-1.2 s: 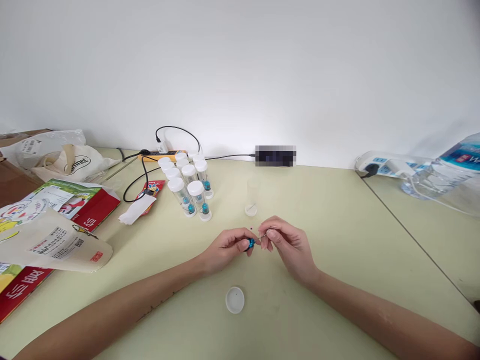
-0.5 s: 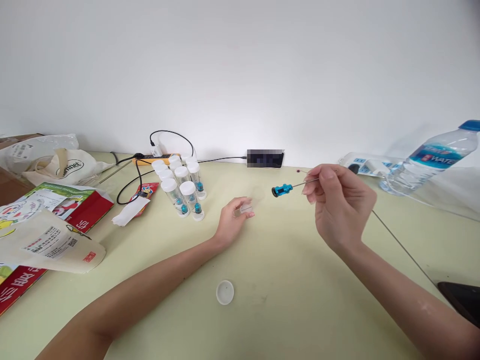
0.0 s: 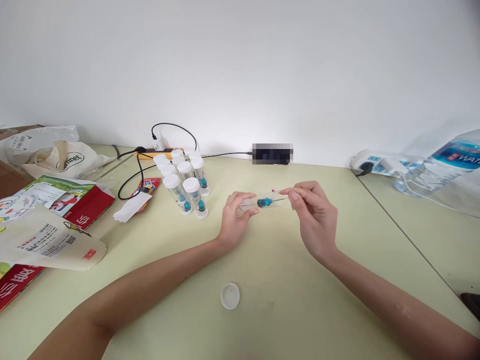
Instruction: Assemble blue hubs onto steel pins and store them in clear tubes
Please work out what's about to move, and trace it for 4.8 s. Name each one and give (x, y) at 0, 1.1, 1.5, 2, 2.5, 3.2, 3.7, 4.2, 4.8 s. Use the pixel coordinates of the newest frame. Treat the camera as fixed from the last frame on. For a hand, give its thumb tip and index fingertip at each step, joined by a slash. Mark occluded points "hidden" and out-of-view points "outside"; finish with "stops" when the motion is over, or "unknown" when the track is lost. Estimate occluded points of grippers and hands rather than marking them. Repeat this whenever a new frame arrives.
steel pin with blue hub: (267, 202) (252, 205) (248, 206) (249, 206) (257, 208) (250, 211) (250, 212) (248, 212) (254, 221)
clear plastic tube: (257, 203) (258, 201) (252, 193) (255, 197) (256, 206) (264, 204) (262, 206) (261, 206) (278, 214)
white round tube cap: (230, 295) (230, 295) (231, 296) (272, 206) (268, 207) (284, 198) (282, 198) (282, 200) (287, 201)
left hand: (257, 210)/(259, 198) (259, 208)/(258, 196) (258, 205)/(257, 198) (258, 207)/(255, 191) (262, 209)/(263, 201) (260, 214)/(261, 196) (259, 214)/(261, 197) (259, 215)/(261, 198) (272, 226)/(275, 214)
right hand: (292, 193)/(282, 192) (294, 200)/(276, 192) (234, 323)/(224, 284) (270, 210)/(272, 203) (272, 206)/(263, 203) (291, 195)/(281, 189) (287, 198)/(281, 188) (285, 199)/(280, 189) (280, 216)/(289, 188)

